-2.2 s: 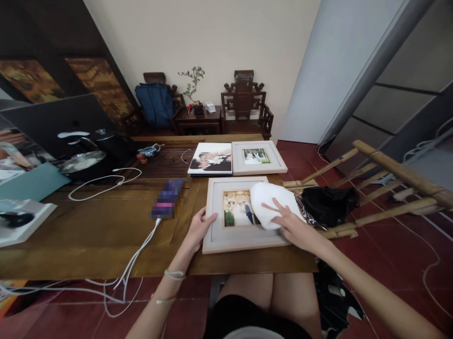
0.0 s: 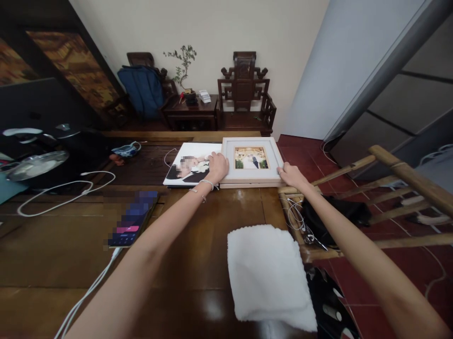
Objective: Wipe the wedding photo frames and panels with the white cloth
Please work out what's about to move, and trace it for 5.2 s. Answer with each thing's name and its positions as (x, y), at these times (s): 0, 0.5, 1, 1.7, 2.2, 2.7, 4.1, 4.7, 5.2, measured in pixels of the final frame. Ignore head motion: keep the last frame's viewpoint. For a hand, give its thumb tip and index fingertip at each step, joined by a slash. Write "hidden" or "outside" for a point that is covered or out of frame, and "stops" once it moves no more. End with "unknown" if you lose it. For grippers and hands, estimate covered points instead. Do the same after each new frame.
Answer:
white cloth: (268, 273) (267, 270) (258, 254) (261, 259) (296, 262) (317, 248) (345, 239) (277, 244) (277, 242)
white wedding couple portrait panel: (194, 164) (194, 164) (194, 164) (194, 164) (196, 163) (193, 164) hidden (203, 265) (197, 291)
left hand: (227, 158)/(222, 158) (254, 301)/(248, 276) (222, 295)/(236, 274) (251, 312)/(253, 278) (183, 173)/(172, 174) (181, 169)/(174, 169) unknown
right hand: (280, 168)/(283, 166) (295, 274)/(299, 273) unknown

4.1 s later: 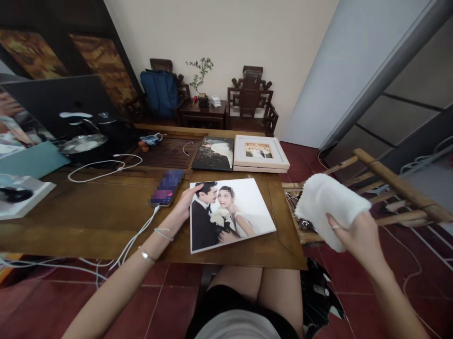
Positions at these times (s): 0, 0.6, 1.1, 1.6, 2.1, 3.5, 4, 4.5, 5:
white cloth: (328, 206) (278, 215) (278, 215) (268, 188) (273, 239) (266, 184) (268, 220) (266, 194) (261, 194)
right hand: (326, 215)/(329, 206) (283, 238)/(271, 244) (279, 239)/(270, 244) (271, 205)/(261, 204) (280, 263)/(269, 271) (267, 199)/(256, 197) (276, 244)/(262, 248) (269, 211)/(257, 210) (264, 213)/(252, 212)

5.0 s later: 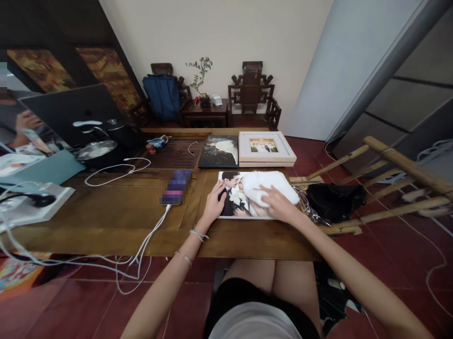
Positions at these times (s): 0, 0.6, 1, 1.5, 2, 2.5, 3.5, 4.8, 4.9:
white cloth: (270, 188) (265, 222) (255, 178) (257, 217) (247, 192) (259, 184) (281, 207) (268, 172) (268, 172)
right hand: (274, 207)/(262, 207) (272, 245)/(256, 248) (252, 190)/(242, 190) (257, 237)/(244, 239) (239, 211)/(231, 214) (257, 197)/(245, 196) (291, 229)/(278, 233) (271, 180)/(262, 182) (271, 183)/(261, 185)

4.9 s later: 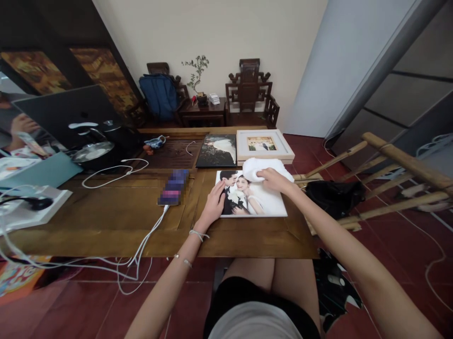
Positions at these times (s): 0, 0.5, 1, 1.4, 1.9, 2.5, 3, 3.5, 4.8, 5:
white cloth: (266, 170) (272, 209) (262, 175) (277, 200) (265, 184) (267, 176) (275, 211) (256, 172) (275, 217) (260, 194)
right hand: (269, 182)/(259, 184) (276, 231)/(264, 232) (258, 189)/(248, 188) (284, 218)/(278, 228) (252, 203)/(251, 202) (269, 191)/(259, 188) (283, 235)/(266, 237) (253, 184)/(244, 181) (284, 240)/(267, 243) (265, 214)/(250, 214)

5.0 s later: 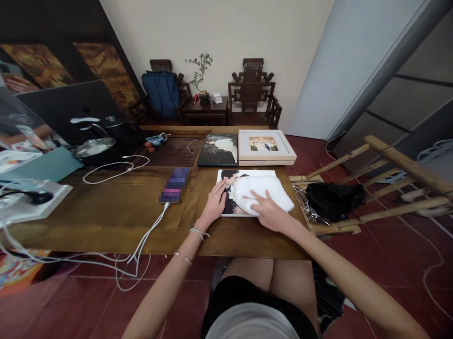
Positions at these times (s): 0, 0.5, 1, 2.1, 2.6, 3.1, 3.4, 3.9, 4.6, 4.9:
white cloth: (261, 194) (256, 190) (252, 182) (236, 173) (281, 200) (270, 174) (274, 186) (270, 188) (270, 213) (261, 176)
right hand: (265, 214)/(250, 214) (253, 204)/(240, 201) (249, 196)/(237, 193) (232, 181)/(225, 181) (287, 222)/(275, 224) (271, 185)/(263, 186) (277, 203)/(266, 201) (274, 204)/(262, 205) (276, 237)/(260, 239) (260, 190)/(251, 190)

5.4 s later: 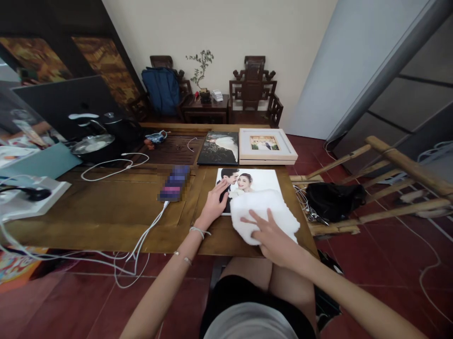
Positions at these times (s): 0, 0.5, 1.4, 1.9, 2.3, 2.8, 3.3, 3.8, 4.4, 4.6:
white cloth: (263, 216) (251, 172) (246, 181) (281, 193) (235, 171) (275, 176) (276, 197) (273, 179) (267, 183) (261, 168)
left hand: (228, 192)/(233, 183) (227, 191)/(231, 181) (219, 187)/(223, 176) (230, 192)/(230, 181) stops
right hand: (268, 239)/(251, 241) (247, 184)/(239, 182) (243, 197)/(231, 195) (279, 211)/(267, 207) (232, 180)/(225, 180) (275, 190)/(267, 189) (280, 218)/(268, 218) (275, 191)/(265, 190) (265, 195)/(257, 196) (256, 175)/(249, 175)

